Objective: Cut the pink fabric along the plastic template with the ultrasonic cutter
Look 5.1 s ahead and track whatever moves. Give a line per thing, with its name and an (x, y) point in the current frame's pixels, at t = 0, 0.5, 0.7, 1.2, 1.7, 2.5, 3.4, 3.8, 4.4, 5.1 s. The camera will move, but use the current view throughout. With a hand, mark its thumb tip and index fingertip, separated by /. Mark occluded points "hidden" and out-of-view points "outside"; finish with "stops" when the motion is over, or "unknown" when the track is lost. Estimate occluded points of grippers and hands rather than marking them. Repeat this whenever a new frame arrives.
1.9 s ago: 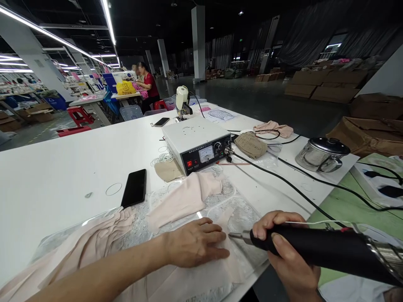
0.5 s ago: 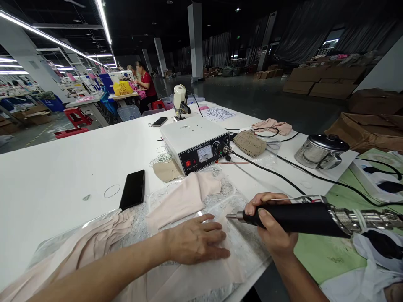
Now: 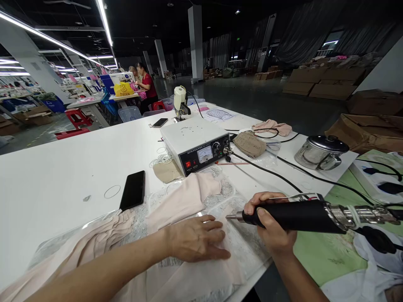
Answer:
black handheld ultrasonic cutter: (300, 216) (302, 217) (302, 216) (300, 215) (303, 219) (313, 229) (338, 252) (337, 266) (273, 247) (273, 247)
pale pink fabric piece: (216, 263) (217, 263) (217, 263) (217, 263) (216, 263) (217, 263) (214, 261) (213, 257) outside outside
left hand: (219, 254)/(229, 254) (219, 255)/(228, 254) (218, 255)/(228, 254) (219, 255)/(229, 254) (219, 255)/(229, 254) (219, 256)/(229, 254) (195, 259)/(200, 246) (190, 261)/(190, 264) (212, 299)/(207, 295) (85, 301)/outside
right hand: (260, 206)/(263, 202) (264, 209)/(265, 204) (264, 210)/(265, 205) (260, 209)/(263, 207) (265, 215)/(265, 211) (271, 222)/(271, 218) (303, 234)/(315, 230) (305, 245)/(308, 229) unknown

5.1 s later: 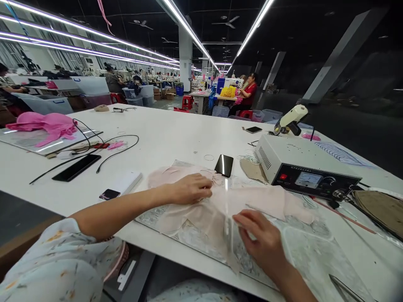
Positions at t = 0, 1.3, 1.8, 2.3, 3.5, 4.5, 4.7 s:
pale pink fabric piece: (217, 214) (206, 218) (202, 223) (195, 230) (196, 180) hidden hidden
pale pink fabric piece: (184, 220) hidden hidden (188, 234) (194, 182) hidden hidden
left hand: (207, 191)/(207, 199) (195, 226)/(191, 226) (199, 228)/(207, 221) (185, 208)/(198, 213) (183, 183)/(189, 171) (237, 194)/(239, 195) (249, 199)/(251, 194)

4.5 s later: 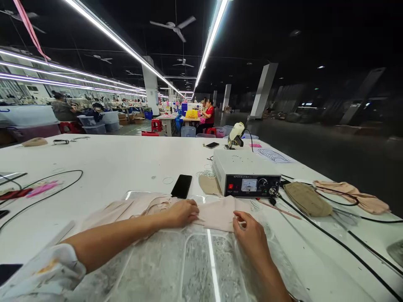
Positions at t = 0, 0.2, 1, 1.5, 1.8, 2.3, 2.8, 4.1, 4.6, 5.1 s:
pale pink fabric piece: (219, 214) (221, 214) (220, 211) (190, 250) (190, 255) (184, 269) (187, 268) hidden (196, 268) (198, 266)
left hand: (195, 218)/(197, 219) (207, 220)/(209, 215) (210, 212)/(210, 217) (149, 271)/(147, 279) (179, 273)/(190, 262) (190, 287)/(208, 274) (208, 289)/(222, 288) unknown
right hand: (236, 219)/(232, 213) (238, 222)/(234, 217) (225, 220)/(227, 208) (238, 255)/(219, 236) (235, 265)/(223, 247) (244, 296)/(236, 275) outside/(251, 285) unknown

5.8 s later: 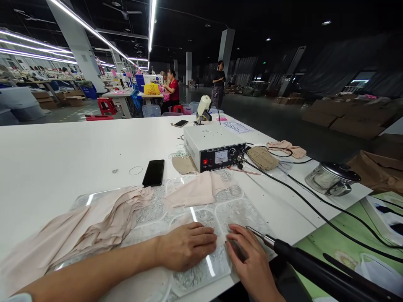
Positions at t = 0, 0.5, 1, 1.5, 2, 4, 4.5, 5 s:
right hand: (231, 241)/(228, 239) (230, 238)/(227, 241) (229, 238)/(227, 241) (234, 247)/(228, 242) (236, 247)/(229, 241) unknown

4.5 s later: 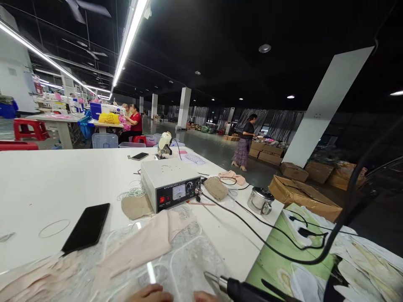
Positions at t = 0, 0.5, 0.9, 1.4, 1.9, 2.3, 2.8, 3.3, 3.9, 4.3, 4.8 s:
black handheld ultrasonic cutter: (249, 293) (240, 300) (208, 275) (156, 260) (159, 250) (170, 237) (158, 236) (154, 242) (145, 243) (136, 242) (137, 243)

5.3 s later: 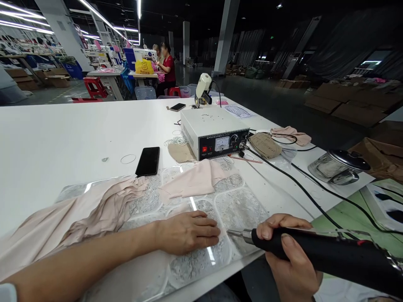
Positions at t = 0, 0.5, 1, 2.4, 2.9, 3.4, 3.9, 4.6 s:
black handheld ultrasonic cutter: (321, 253) (312, 249) (298, 245) (309, 246) (306, 244) (303, 245) (293, 240) (302, 250)
left hand: (209, 244)/(219, 244) (203, 244)/(210, 245) (203, 243)/(212, 243) (201, 243)/(206, 243) stops
right hand: (285, 233)/(285, 228) (282, 235)/(284, 228) (268, 231)/(270, 225) (279, 232)/(281, 227) (280, 232)/(282, 227) (278, 231)/(280, 224) (263, 226)/(264, 222) (273, 235)/(274, 229)

